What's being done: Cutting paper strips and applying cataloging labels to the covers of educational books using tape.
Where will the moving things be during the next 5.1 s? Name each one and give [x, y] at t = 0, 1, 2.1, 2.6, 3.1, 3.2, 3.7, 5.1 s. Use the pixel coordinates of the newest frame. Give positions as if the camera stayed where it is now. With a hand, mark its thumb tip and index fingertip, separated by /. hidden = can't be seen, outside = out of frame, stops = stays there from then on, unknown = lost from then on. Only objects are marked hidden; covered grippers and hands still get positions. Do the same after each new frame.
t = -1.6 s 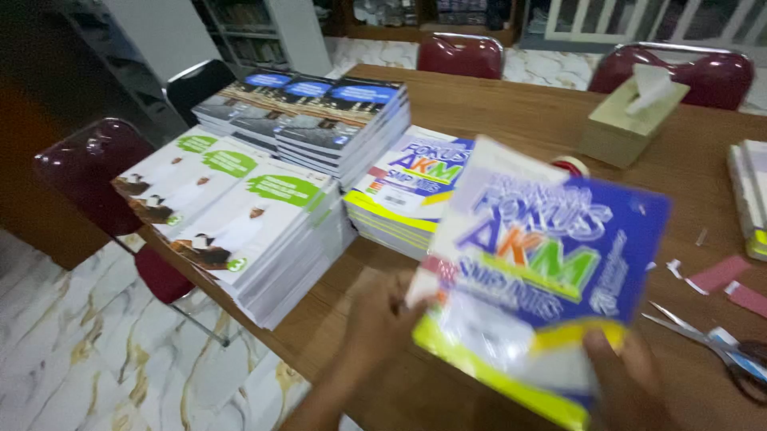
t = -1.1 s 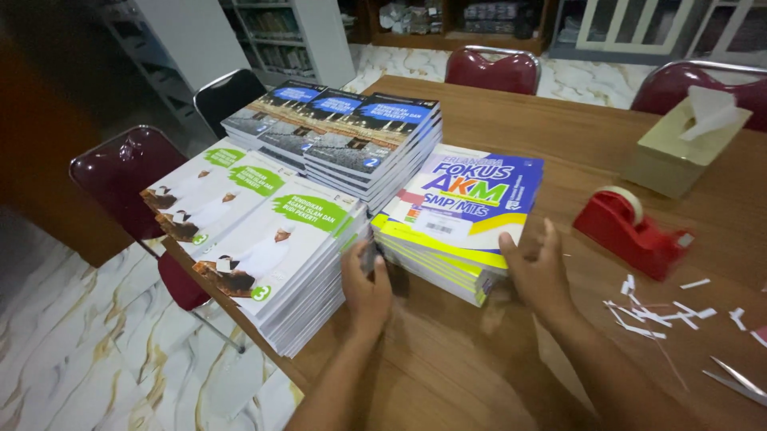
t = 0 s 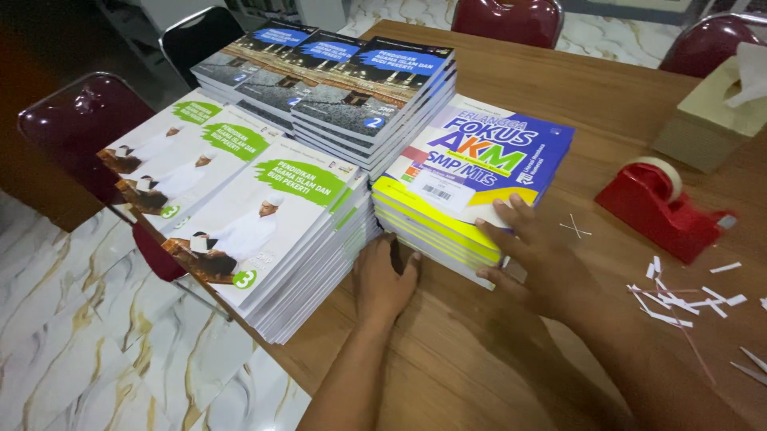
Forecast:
Fokus AKM book with barcode label: [477, 158] [443, 159] stops
left hand: [417, 257]/[398, 251] [574, 358]/[576, 343] outside [713, 266]/[755, 316] outside outside [615, 429]/[576, 394] outside
right hand: [483, 273]/[484, 229] outside outside outside outside outside outside outside

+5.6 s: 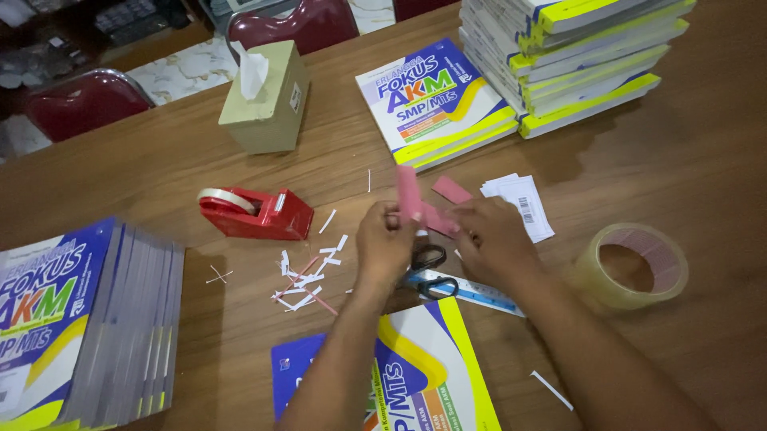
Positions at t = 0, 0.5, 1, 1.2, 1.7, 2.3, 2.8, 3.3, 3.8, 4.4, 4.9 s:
pink paper strip: [409, 194] [429, 209] [430, 210] [430, 209] [444, 213] [447, 216] [447, 218] [448, 213] [429, 229] [348, 315] [319, 344]
left hand: [419, 222]/[408, 215] [409, 217]/[410, 207] [404, 229]/[402, 212] [417, 230]/[416, 217] [413, 227]/[414, 210] [432, 234]/[434, 225] [435, 235]/[435, 229] [434, 232]/[439, 225] [376, 188]/[411, 202] [343, 289]/[357, 296] [281, 377]/[287, 339]
right hand: [461, 232]/[451, 221] [485, 221]/[476, 211] [464, 236]/[451, 230] [465, 235]/[456, 230] [454, 243]/[456, 237] [469, 234]/[473, 232] [471, 234]/[475, 236] [473, 229]/[474, 227] [465, 228]/[454, 224] [444, 291]/[429, 271] [443, 284]/[428, 263]

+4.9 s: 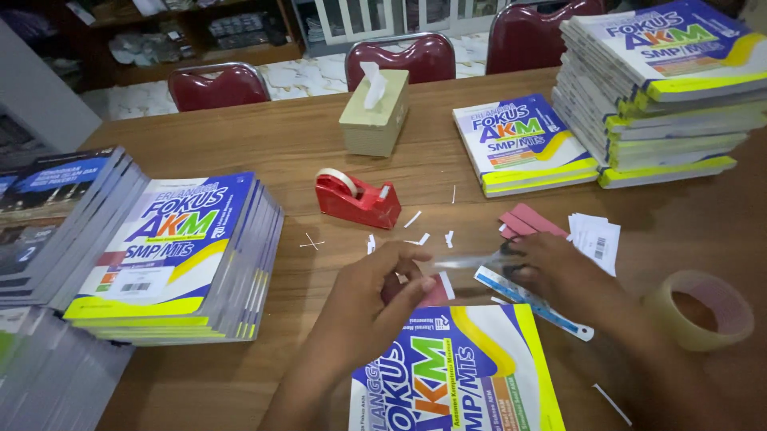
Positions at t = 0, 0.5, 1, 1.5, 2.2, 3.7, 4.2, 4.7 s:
pink paper strip: [422, 290] [410, 298] [420, 277] [355, 281] [372, 284] [387, 225] [387, 230] [413, 250]
black-handled scissors: [479, 262] [485, 253] [554, 241] [457, 318] [439, 300] [440, 267] [424, 299] [435, 312]
left hand: [426, 285]/[429, 261] [414, 297]/[419, 268] [444, 304]/[427, 254] [402, 277]/[405, 274] [421, 283]/[417, 279] [397, 256]/[394, 254] [403, 256]/[404, 257] [418, 277]/[428, 273]
right hand: [520, 276]/[508, 258] [447, 304]/[459, 287] [482, 281]/[493, 271] [431, 355]/[427, 303] [423, 366]/[413, 331] [464, 267]/[415, 308] [433, 325]/[403, 321] [443, 328]/[431, 276]

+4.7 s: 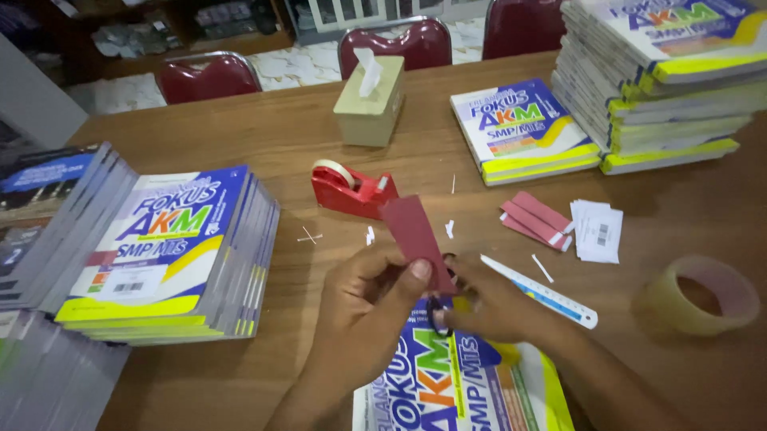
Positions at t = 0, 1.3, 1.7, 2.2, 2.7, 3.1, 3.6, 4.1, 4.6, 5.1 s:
pink paper strip: [418, 245] outside outside outside outside outside outside outside stops
black-handled scissors: [439, 305] [403, 316] stops
blue and white ruler: [539, 291] [539, 291] [539, 291] [539, 291] [520, 279] [528, 280] [564, 304] outside outside outside
left hand: [424, 274]/[435, 270] outside outside [434, 410]/[429, 388] outside outside outside outside outside outside
right hand: [448, 322]/[434, 270] outside outside/[641, 418] [523, 361]/[522, 334] [546, 302]/[556, 295] [547, 301]/[553, 295] [603, 332]/[597, 318] outside/[612, 429] outside outside

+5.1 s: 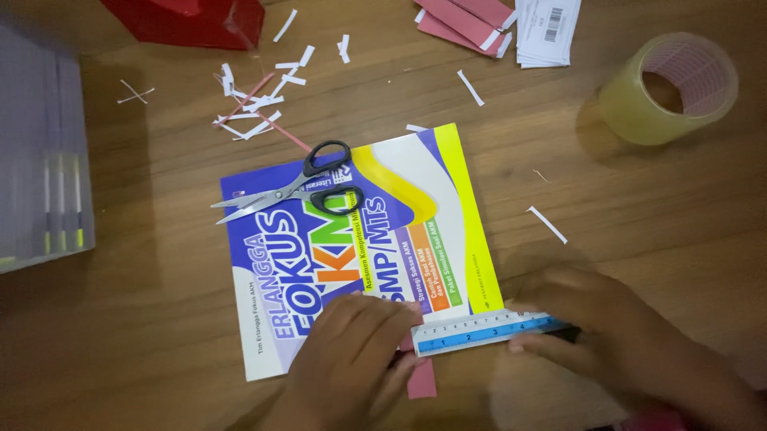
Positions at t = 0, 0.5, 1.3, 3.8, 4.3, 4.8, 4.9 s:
pink paper strip: [418, 353] [418, 351] [416, 350] hidden hidden hidden [414, 338]
blue and white ruler: [491, 329] [490, 332] [493, 335] [447, 219] stops
right hand: [524, 357]/[510, 313] [519, 358]/[512, 312] [525, 356]/[518, 316] outside outside [377, 169]/[368, 163] [412, 210]/[401, 206]

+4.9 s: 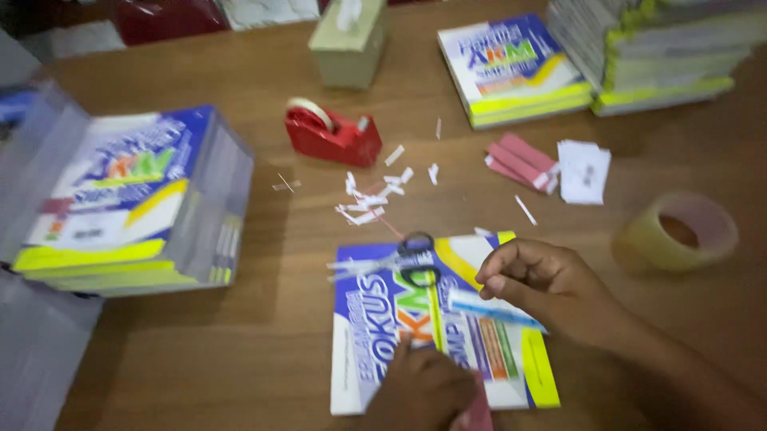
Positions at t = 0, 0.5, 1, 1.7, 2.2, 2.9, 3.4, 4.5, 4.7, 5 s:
pink paper strip: [478, 405] [483, 420] [480, 413] [479, 415] [487, 424] [497, 409] [497, 409] hidden hidden hidden
blue and white ruler: [509, 312] [509, 312] [509, 312] [509, 312] [514, 306] [602, 291] [623, 306] stops
roll of wide clear tape: [677, 232] [677, 232] [677, 232] [677, 232] [677, 232] [677, 232] [692, 222] [448, 347] [455, 346] [457, 341]
left hand: [467, 403]/[478, 394] [482, 420]/[483, 382] [485, 420]/[478, 378] [484, 419]/[477, 379] [489, 430]/[480, 387] [449, 359]/[455, 323] [443, 341]/[448, 303] [462, 413]/[446, 304] [442, 340]/[441, 294] [446, 340]/[435, 288]
right hand: [496, 289]/[488, 285] [518, 399]/[508, 400] [501, 400]/[483, 343] [490, 373]/[500, 352] [529, 352]/[519, 321] [611, 324]/[612, 290] [718, 218]/[690, 241] [444, 381]/[430, 344] [454, 369]/[438, 343] [473, 351]/[453, 345]

